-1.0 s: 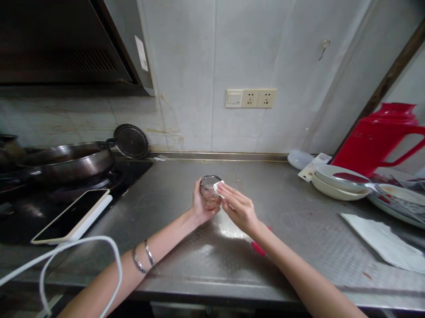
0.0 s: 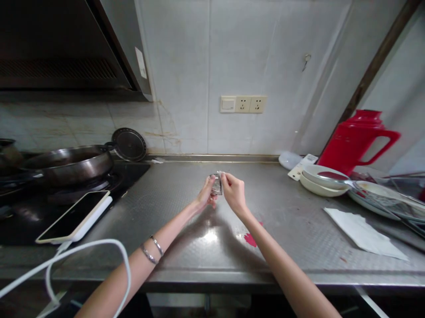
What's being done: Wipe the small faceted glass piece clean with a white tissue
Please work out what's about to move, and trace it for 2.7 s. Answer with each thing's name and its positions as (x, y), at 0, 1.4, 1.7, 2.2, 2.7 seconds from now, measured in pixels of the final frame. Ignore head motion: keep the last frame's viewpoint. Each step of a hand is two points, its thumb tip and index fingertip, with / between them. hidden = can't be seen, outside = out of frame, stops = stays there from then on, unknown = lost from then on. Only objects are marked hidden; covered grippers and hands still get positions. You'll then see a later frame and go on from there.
small faceted clear glass piece: hidden (220, 202) (222, 209) (218, 205) (213, 195)
small white tissue: (220, 175) (228, 196) (217, 192) stops
right hand: (222, 174)/(219, 183) (238, 203)/(228, 197) (226, 193)/(217, 191) (226, 204)/(216, 197) (224, 200)/(217, 197)

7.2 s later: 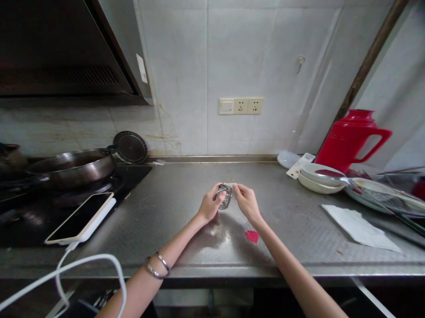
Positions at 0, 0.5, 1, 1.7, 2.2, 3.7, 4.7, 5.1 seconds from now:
small faceted clear glass piece: (223, 196) (222, 199) (219, 195) (221, 194) (218, 190) (227, 185) (222, 187) (227, 188)
small white tissue: (230, 185) (221, 189) (223, 203) (237, 186) (231, 189) hidden hidden hidden
left hand: (225, 192)/(226, 186) (217, 184)/(227, 194) (211, 184)/(227, 197) (229, 197)/(223, 181) (226, 201)/(213, 182) (234, 196)/(223, 177) (232, 195)/(217, 181) (235, 198)/(224, 179)
right hand: (233, 185)/(233, 196) (228, 200)/(219, 189) (234, 218)/(222, 210) (242, 178)/(236, 184) (232, 179)/(229, 183) (238, 174)/(231, 172) (233, 177)/(225, 177) (237, 175)/(229, 178)

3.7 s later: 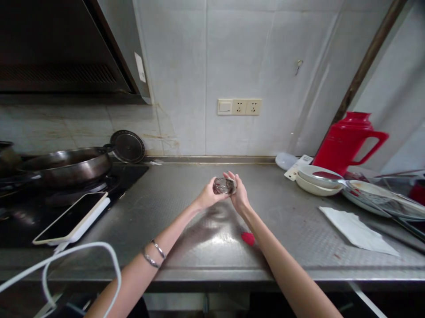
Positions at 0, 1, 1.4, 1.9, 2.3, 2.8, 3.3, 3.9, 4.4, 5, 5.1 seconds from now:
right hand: (235, 175)/(228, 173) (230, 178)/(222, 177) (234, 176)/(225, 178) (230, 179)/(224, 179) (231, 177)/(223, 179) (234, 177)/(227, 180) (231, 178)/(223, 179) (231, 177)/(224, 180) (234, 178)/(227, 180) stops

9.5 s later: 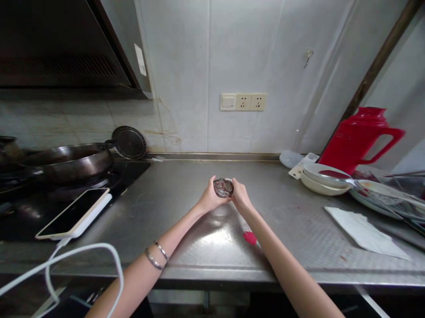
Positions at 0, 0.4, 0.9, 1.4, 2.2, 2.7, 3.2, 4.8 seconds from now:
right hand: (231, 178)/(224, 182) (232, 179)/(223, 183) (235, 178)/(228, 185) (233, 179)/(227, 186) (233, 179)/(229, 187) stops

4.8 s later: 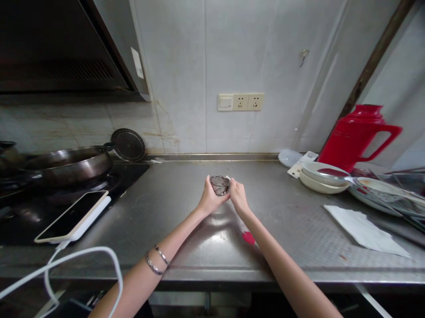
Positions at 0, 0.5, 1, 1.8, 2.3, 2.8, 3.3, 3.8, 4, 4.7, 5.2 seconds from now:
small faceted clear glass piece: (220, 185) (218, 183) (224, 186) (224, 186) (219, 184) (223, 187) (212, 180) (209, 178) (211, 179) (219, 185) (227, 182)
small white tissue: (228, 178) (229, 179) (231, 177) (232, 177) (227, 179) (230, 178) (225, 186) (218, 199) stops
left hand: (230, 194)/(213, 176) (226, 191)/(212, 178) (231, 197)/(219, 176) (231, 195)/(219, 176) (229, 193)/(212, 177) (231, 197)/(221, 181) (222, 186)/(205, 176) (216, 184)/(203, 175) (218, 187)/(205, 176) (225, 198)/(212, 181) (225, 203)/(211, 174)
right hand: (232, 178)/(229, 188) (233, 178)/(230, 188) (236, 177)/(233, 186) (236, 176)/(235, 186) (231, 178)/(227, 188) (235, 178)/(233, 187) (228, 179)/(227, 192) (218, 189)/(219, 195) (223, 187)/(220, 184) (214, 193)/(225, 170) (221, 188)/(234, 169)

